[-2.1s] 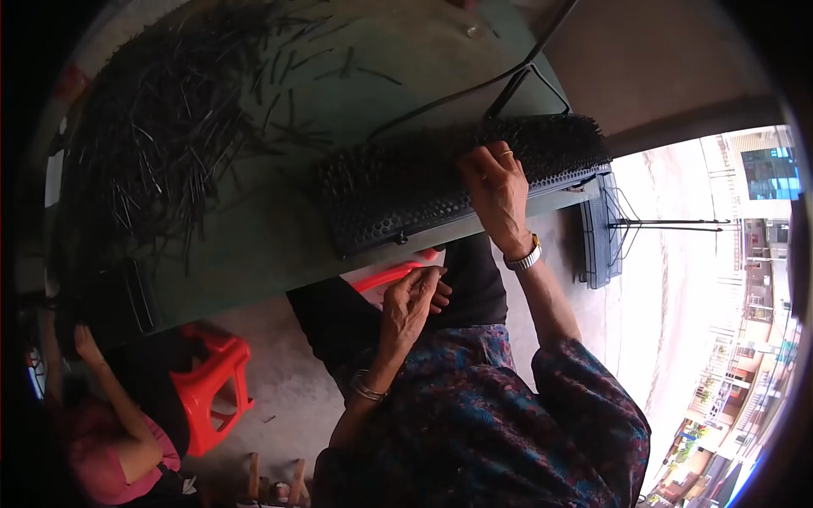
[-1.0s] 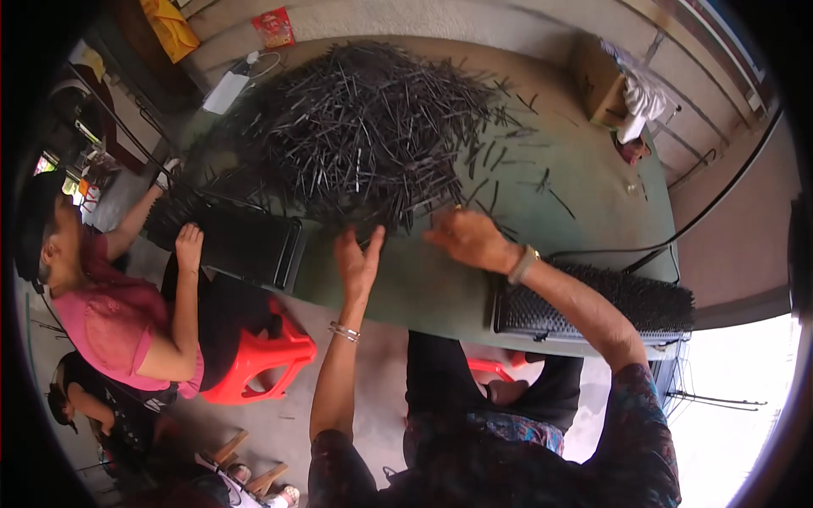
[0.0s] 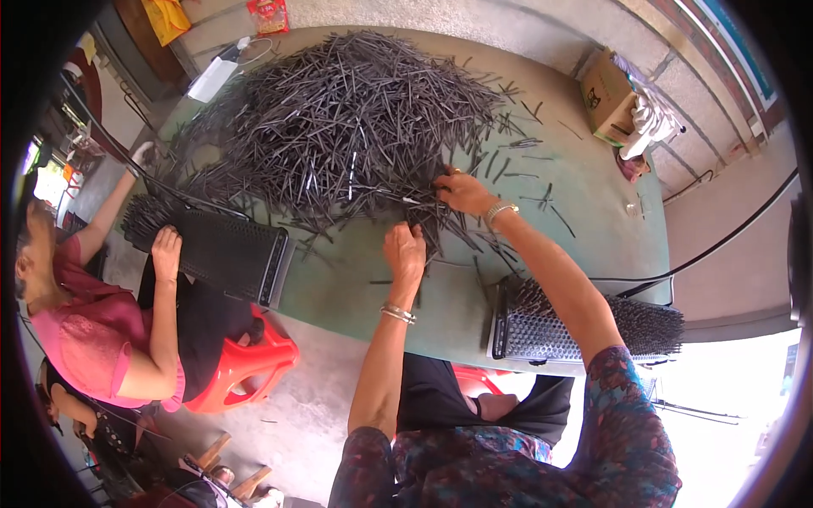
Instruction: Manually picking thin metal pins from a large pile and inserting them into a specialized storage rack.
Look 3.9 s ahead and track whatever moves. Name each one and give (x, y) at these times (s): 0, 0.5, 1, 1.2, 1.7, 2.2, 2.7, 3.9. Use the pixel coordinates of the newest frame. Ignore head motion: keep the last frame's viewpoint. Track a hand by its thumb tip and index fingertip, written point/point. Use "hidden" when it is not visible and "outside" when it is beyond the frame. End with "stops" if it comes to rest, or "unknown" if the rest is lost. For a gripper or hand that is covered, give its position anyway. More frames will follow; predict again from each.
bundle of thin dark metal pins: (426, 210) (449, 222) (449, 222) (452, 222) (440, 232) (451, 217) (443, 208) (450, 230)
left hand: (417, 223)/(409, 230) (415, 237)/(419, 239) (435, 196)/(441, 215) (437, 192)/(449, 209) (440, 197)/(453, 208) (437, 181)/(441, 189) (419, 173)/(436, 177) (440, 196)/(457, 198)
right hand: (441, 196)/(438, 183) (467, 183)/(474, 186) (449, 194)/(456, 198) (444, 198)/(446, 202) (441, 228)/(445, 222) (464, 204)/(470, 205) (469, 209)/(465, 221) (456, 208)/(460, 208)

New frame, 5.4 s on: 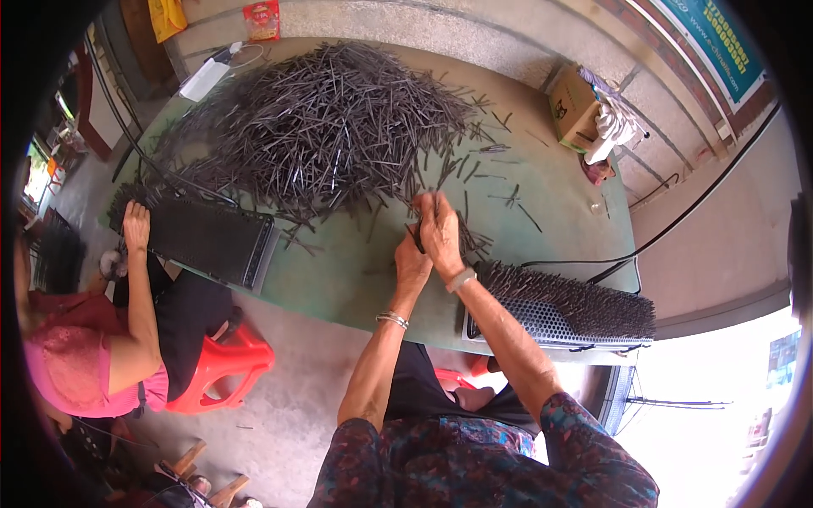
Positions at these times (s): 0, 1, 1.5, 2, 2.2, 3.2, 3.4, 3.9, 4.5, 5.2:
bundle of thin dark metal pins: (418, 231) (403, 234) (404, 246) (391, 244) (394, 236) (434, 297) (456, 325) (467, 352) stops
thin dark metal pin: hidden hidden hidden hidden hidden (539, 277) (574, 284) hidden hidden hidden
left hand: (437, 238)/(422, 229) (419, 237)/(405, 223) (424, 247)/(408, 231) (407, 234)/(404, 230) (391, 214)/(395, 216) (443, 281)/(446, 269) (466, 315)/(470, 312) (478, 342)/(481, 345) (479, 341)/(481, 343) (486, 340)/(486, 338)
right hand: (425, 193)/(421, 200) (421, 196)/(397, 210) (416, 212)/(400, 217) (453, 207)/(433, 203) (442, 236)/(431, 232) (558, 284)/(549, 284) (597, 295)/(589, 296) (523, 281)/(523, 283) (502, 273)/(506, 276) (491, 326)/(488, 319)

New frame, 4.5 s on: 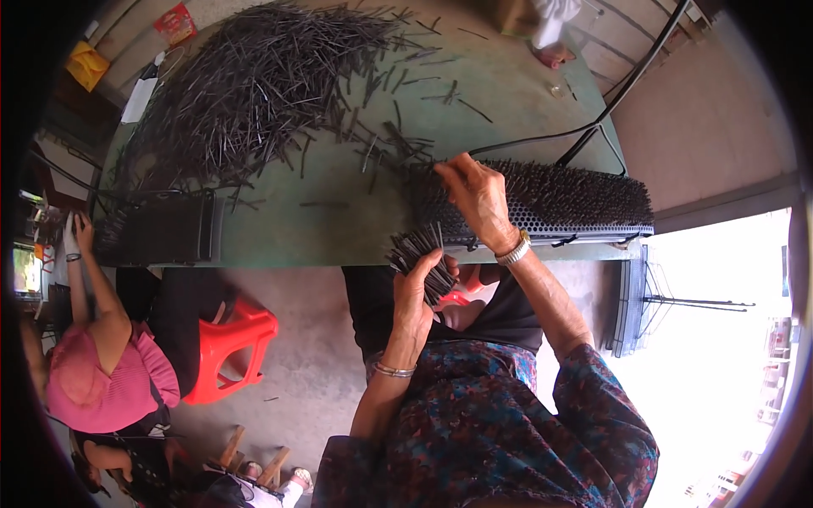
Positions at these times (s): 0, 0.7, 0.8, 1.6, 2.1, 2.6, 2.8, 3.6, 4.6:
bundle of thin dark metal pins: (423, 263) (424, 260) (423, 260) (425, 265) (423, 265) (421, 258) (421, 254) (429, 245) (434, 247)
left hand: (436, 250)/(442, 252) (439, 247)/(443, 245) (440, 247)/(445, 244) (438, 250)/(446, 250) (439, 250)/(445, 252) (435, 244)/(441, 241) (433, 240)/(442, 235) (449, 230)/(450, 225) (451, 235)/(453, 229)
right hand: (441, 169)/(449, 172) (440, 230)/(440, 223) (443, 231)/(441, 226) (462, 175)/(464, 171) (458, 183)/(458, 178) (444, 184)/(442, 169) (447, 181)/(446, 165) (452, 211)/(448, 211) (461, 214)/(456, 214)

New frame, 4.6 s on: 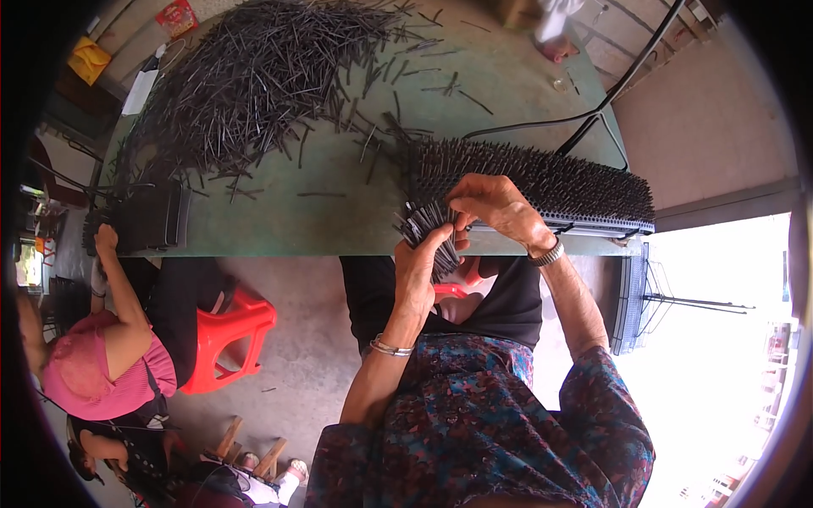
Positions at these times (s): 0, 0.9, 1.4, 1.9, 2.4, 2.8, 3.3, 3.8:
bundle of thin dark metal pins: (431, 237) (438, 245) (443, 248) (442, 251) stops
left hand: (448, 225)/(450, 220) (447, 229)/(454, 230) (455, 238)/(464, 239) (457, 240)/(465, 245) stops
right hand: (458, 204)/(453, 205) (479, 146)/(479, 142) (474, 142)/(475, 139) (462, 149)/(463, 145) (457, 159)/(458, 153) (452, 162)/(453, 158) (462, 156)/(461, 149) (457, 160)/(459, 155)

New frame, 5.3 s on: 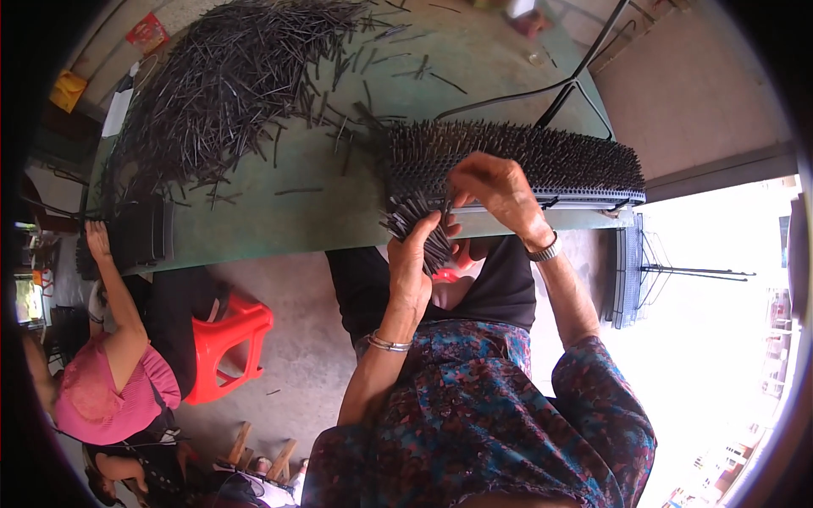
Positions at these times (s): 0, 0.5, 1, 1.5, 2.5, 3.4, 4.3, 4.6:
bundle of thin dark metal pins: (419, 231) (426, 233) (424, 234) (424, 234) (430, 228) stops
left hand: (437, 213)/(441, 209) (435, 214)/(444, 211) (436, 217)/(443, 216) (436, 217)/(443, 217) (448, 209)/(452, 205) (451, 213)/(457, 215) stops
right hand: (457, 177)/(452, 177) (472, 127)/(471, 125) (471, 126)/(469, 122) (455, 148)/(452, 137) (453, 199)/(452, 191) (480, 128)/(483, 128) (465, 143)/(469, 134) (462, 166)/(463, 155)

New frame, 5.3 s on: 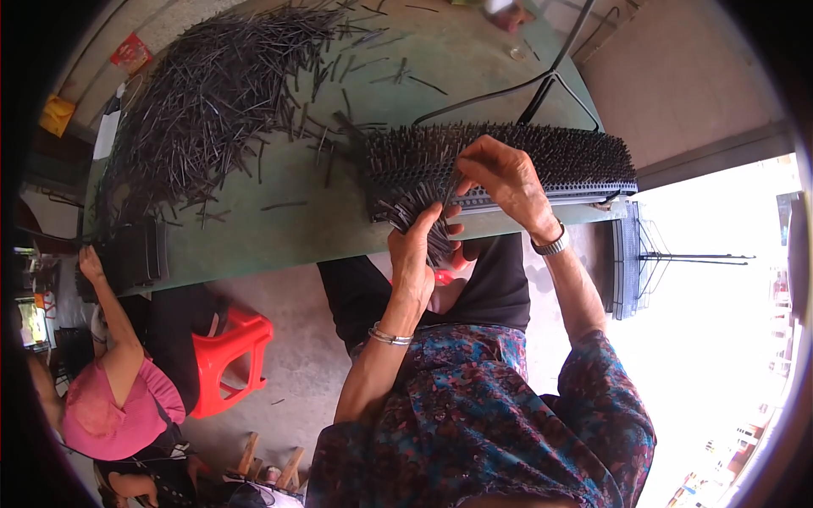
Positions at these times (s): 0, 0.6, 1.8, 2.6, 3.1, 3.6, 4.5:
bundle of thin dark metal pins: (419, 222) (425, 230) (425, 243) (412, 240) (417, 236) (433, 237) (438, 236)
left hand: (438, 203)/(440, 202) (436, 211)/(444, 204) (439, 221)/(445, 224) (423, 220)/(430, 223) (433, 218)/(440, 229) (450, 219)/(453, 226) (458, 219)/(460, 226)
right hand: (465, 165)/(463, 163) (481, 134)/(482, 132) (461, 149)/(461, 140) (418, 170)/(423, 161) (469, 133)/(474, 118) (475, 138)/(481, 128) (468, 165)/(470, 155)

